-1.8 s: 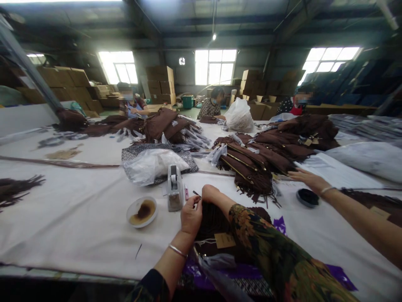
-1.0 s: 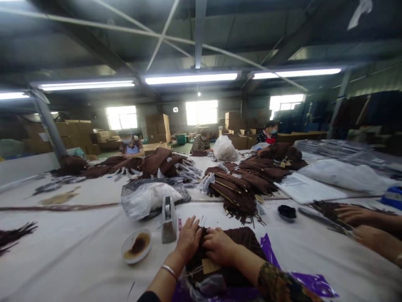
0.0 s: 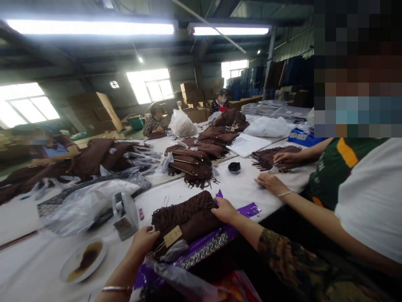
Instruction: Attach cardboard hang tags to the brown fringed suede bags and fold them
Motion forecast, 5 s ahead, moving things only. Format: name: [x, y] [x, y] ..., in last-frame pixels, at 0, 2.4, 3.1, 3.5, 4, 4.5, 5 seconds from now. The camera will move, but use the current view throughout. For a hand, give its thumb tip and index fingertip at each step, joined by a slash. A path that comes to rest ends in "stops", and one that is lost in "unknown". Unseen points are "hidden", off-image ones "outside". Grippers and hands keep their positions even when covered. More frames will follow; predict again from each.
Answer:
brown fringed suede bag: [187, 220] [236, 191] stops
brown fringed suede bag: [196, 169] [180, 182] [183, 202] stops
grey tape dispenser: [125, 216] [125, 216] [122, 213] [105, 232] [84, 252] [82, 255] [82, 255]
small pink thread snips: [141, 214] [141, 214] [141, 214] [141, 214] [141, 214] [141, 211] [125, 230]
left hand: [160, 230]/[157, 228] [170, 181]/[170, 182] [129, 222]/[117, 224] [101, 248]/[90, 248] [72, 270]/[57, 281] [138, 217]/[130, 218] [111, 249]/[105, 252]

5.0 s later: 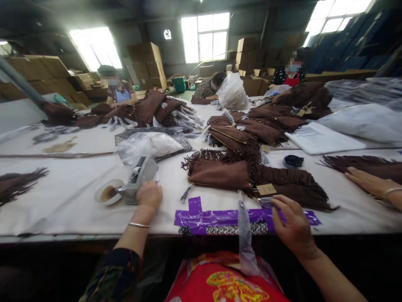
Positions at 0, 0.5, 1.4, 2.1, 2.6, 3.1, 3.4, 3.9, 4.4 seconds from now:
brown fringed suede bag: [220, 172] [220, 172] [212, 183] [212, 190] stops
small pink thread snips: [169, 177] [153, 188] stops
left hand: [160, 187]/[155, 186] [187, 198]/[185, 202] [175, 196]/[176, 197] [160, 242]/[160, 236] [172, 255]/[184, 242] [180, 220]/[176, 210] [182, 219]/[190, 215] [164, 214]/[163, 214] [182, 203]/[183, 216]
right hand: [274, 210]/[269, 199] [246, 233]/[238, 236] [210, 201]/[200, 192] [173, 220]/[177, 219] [168, 225]/[175, 220] [190, 200]/[195, 197] [205, 200]/[207, 195] [209, 206]/[207, 194] [206, 208]/[203, 207]

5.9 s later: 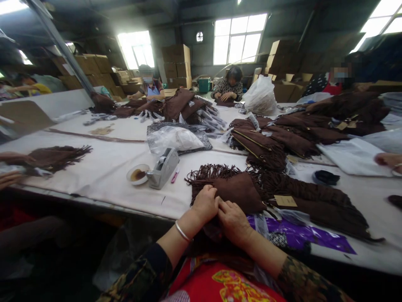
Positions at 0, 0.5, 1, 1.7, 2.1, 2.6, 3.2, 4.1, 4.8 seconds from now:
brown fringed suede bag: [231, 192] [230, 193] [227, 188] [212, 188] [210, 191] [203, 192] [205, 191] [207, 195] [209, 193]
left hand: [218, 198]/[219, 193] [197, 191]/[195, 190] [223, 212]/[226, 194] [196, 200]/[211, 192] [193, 202]/[209, 195] [196, 212]/[212, 203] [207, 214]/[214, 205] [186, 170]/[180, 177] [211, 163]/[208, 165]
right hand: [219, 218]/[214, 210] [220, 217]/[218, 215] [263, 209]/[258, 205] [252, 204]/[245, 210] [252, 181]/[237, 181] [220, 197]/[221, 183] [220, 222]/[213, 213] [232, 164]/[230, 171] [213, 160]/[211, 168]

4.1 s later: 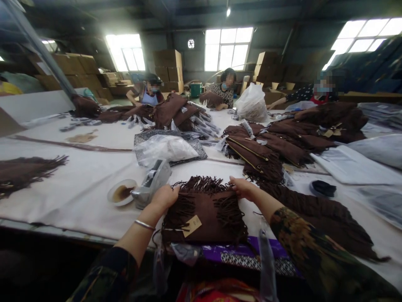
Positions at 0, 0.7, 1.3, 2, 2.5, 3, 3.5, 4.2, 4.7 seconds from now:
left hand: [179, 185]/[173, 193] [207, 176]/[204, 177] [205, 244]/[211, 218] [209, 189]/[204, 187] [212, 228]/[220, 213] [202, 255]/[207, 249] [179, 220]/[182, 216] [161, 232]/[164, 224] [155, 223]/[157, 217]
right hand: [231, 177]/[227, 184] [210, 172]/[207, 181] [220, 251]/[206, 228] [209, 182]/[208, 186] [221, 184]/[220, 187] [216, 186]/[216, 185] [230, 226]/[222, 217] [232, 186]/[233, 185] [235, 244]/[226, 227]

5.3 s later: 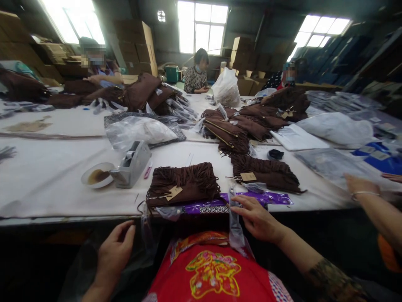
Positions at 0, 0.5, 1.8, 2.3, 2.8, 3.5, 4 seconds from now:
left hand: [135, 227]/[134, 222] [151, 238]/[150, 239] [160, 216]/[164, 212] [169, 217]/[171, 207] [164, 201]/[161, 205] [155, 209]/[157, 202] [134, 191]/[136, 192]
right hand: [246, 216]/[230, 209] [255, 223]/[237, 221] [219, 204]/[216, 203] [210, 178]/[215, 174] [208, 177]/[211, 176] [193, 214]/[183, 200] [193, 213]/[184, 199]

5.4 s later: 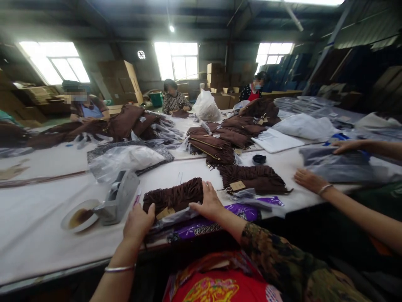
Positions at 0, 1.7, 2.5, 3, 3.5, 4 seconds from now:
brown fringed suede bag: [175, 200] [300, 161] stops
brown fringed suede bag: [212, 149] [212, 149] [210, 139] [199, 173] [196, 192] [200, 203]
left hand: [153, 203]/[142, 207] [203, 150]/[201, 152] [204, 131]/[204, 131] [201, 170]/[197, 167] [152, 202]/[155, 198] [138, 245]/[138, 241]
right hand: [191, 206]/[203, 183] [221, 186]/[222, 188] unknown

